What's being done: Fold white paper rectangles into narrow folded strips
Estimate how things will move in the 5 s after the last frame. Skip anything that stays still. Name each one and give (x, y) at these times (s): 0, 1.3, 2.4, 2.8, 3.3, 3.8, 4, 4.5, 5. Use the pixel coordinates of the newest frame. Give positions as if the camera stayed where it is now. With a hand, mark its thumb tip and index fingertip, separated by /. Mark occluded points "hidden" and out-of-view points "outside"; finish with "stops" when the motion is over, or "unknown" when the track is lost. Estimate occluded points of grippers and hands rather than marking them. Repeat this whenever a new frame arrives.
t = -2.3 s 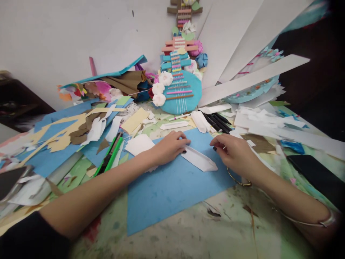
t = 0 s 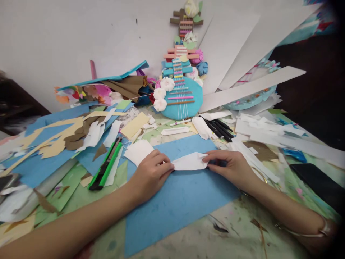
right hand: (208, 164)/(203, 162) (208, 167)/(201, 166) (215, 172)/(208, 172) (210, 174)/(203, 173) (209, 173)/(202, 172) (207, 171)/(206, 173) (209, 170)/(207, 172) stops

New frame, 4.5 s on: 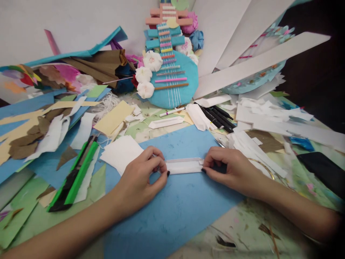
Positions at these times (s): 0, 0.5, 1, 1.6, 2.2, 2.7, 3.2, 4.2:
left hand: (164, 170)/(165, 174) (163, 171)/(165, 175) (164, 172)/(164, 174) (160, 172)/(168, 176) (197, 229)/(185, 182) (193, 226)/(185, 181) (191, 228)/(186, 178) (185, 207)/(177, 180)
right hand: (209, 169)/(208, 171) (208, 169)/(207, 171) (208, 168)/(205, 168) (206, 175)/(197, 177) (201, 186)/(191, 174) (202, 186)/(194, 175) (204, 181)/(197, 172) (213, 174)/(207, 177)

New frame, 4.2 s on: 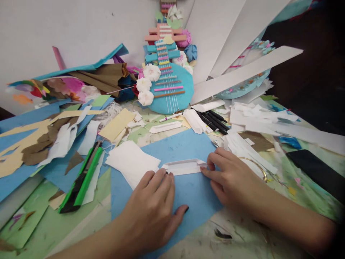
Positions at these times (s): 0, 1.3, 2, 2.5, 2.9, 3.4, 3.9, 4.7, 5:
left hand: (185, 203)/(177, 179) (172, 170)/(173, 171) (170, 171)/(175, 170) (167, 165)/(168, 164) (167, 168)/(169, 170) (167, 169)/(170, 170) (168, 169)/(170, 173) (169, 170)/(170, 165) (169, 171)/(174, 164)
right hand: (210, 173)/(205, 176) (203, 167)/(199, 168) (204, 167)/(199, 170) (202, 162)/(199, 160) (204, 165)/(200, 166) (203, 166)/(200, 167) (204, 167)/(201, 170) (211, 165)/(205, 167) (211, 163)/(205, 164)

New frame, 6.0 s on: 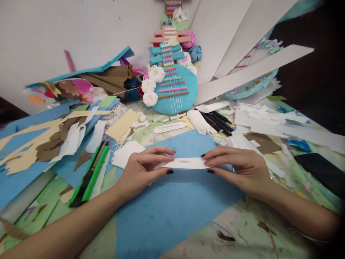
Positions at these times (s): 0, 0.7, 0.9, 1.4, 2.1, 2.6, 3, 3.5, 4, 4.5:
white paper with folded pointed ends: (187, 163) (188, 162) (187, 161) (187, 161) (187, 160) (188, 167) (187, 168) (191, 171) (192, 183) (193, 182)
left hand: (172, 169)/(177, 159) (169, 166)/(172, 164) (169, 165)/(169, 165) (170, 164)/(169, 159) (171, 161)/(168, 160) (171, 166)/(176, 164) (176, 169)/(181, 163) (178, 170)/(182, 173) (186, 182)/(190, 185) (189, 187)/(192, 184)
right hand: (213, 168)/(205, 168) (212, 167)/(207, 165) (213, 167)/(209, 165) (210, 163)/(209, 160) (211, 163)/(206, 163) (206, 171)/(203, 170) (206, 169)/(204, 168) (204, 170)/(201, 168) (198, 181)/(192, 182) (204, 175)/(197, 181)

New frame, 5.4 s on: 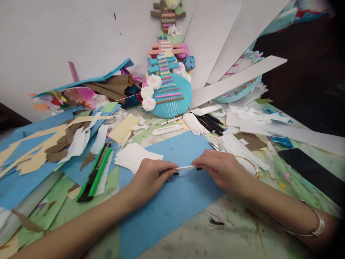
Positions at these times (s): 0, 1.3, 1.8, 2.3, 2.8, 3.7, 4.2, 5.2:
white paper with folded pointed ends: (186, 168) (184, 157) (185, 160) (183, 173) (184, 165) (184, 173) (183, 162) (195, 122)
left hand: (174, 171)/(181, 172) (162, 160)/(166, 165) (162, 163)/(167, 167) (173, 172)/(178, 177) (167, 166)/(170, 170) (178, 173)/(182, 176) (171, 163)/(171, 166) (161, 151)/(161, 158)
right hand: (203, 163)/(193, 167) (205, 153)/(199, 156) (204, 155)/(198, 157) (189, 174)/(188, 174) (200, 162)/(197, 167) (193, 173)/(191, 177) (205, 159)/(194, 163) (201, 131)/(196, 128)

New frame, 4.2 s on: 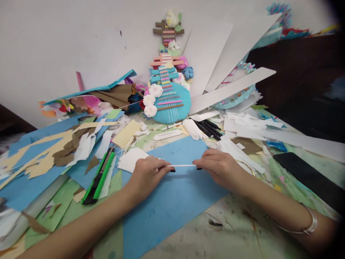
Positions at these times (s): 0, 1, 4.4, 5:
white paper with folded pointed ends: (183, 165) (194, 128) hidden hidden
flat white paper rectangle: (133, 159) (133, 159) (133, 159) (145, 174)
left hand: (171, 166)/(172, 169) (162, 155)/(162, 162) (143, 155)/(145, 153) (150, 158)/(155, 157)
right hand: (203, 163)/(193, 166) (199, 136)/(195, 133) (215, 157)/(211, 154) (190, 173)/(184, 170)

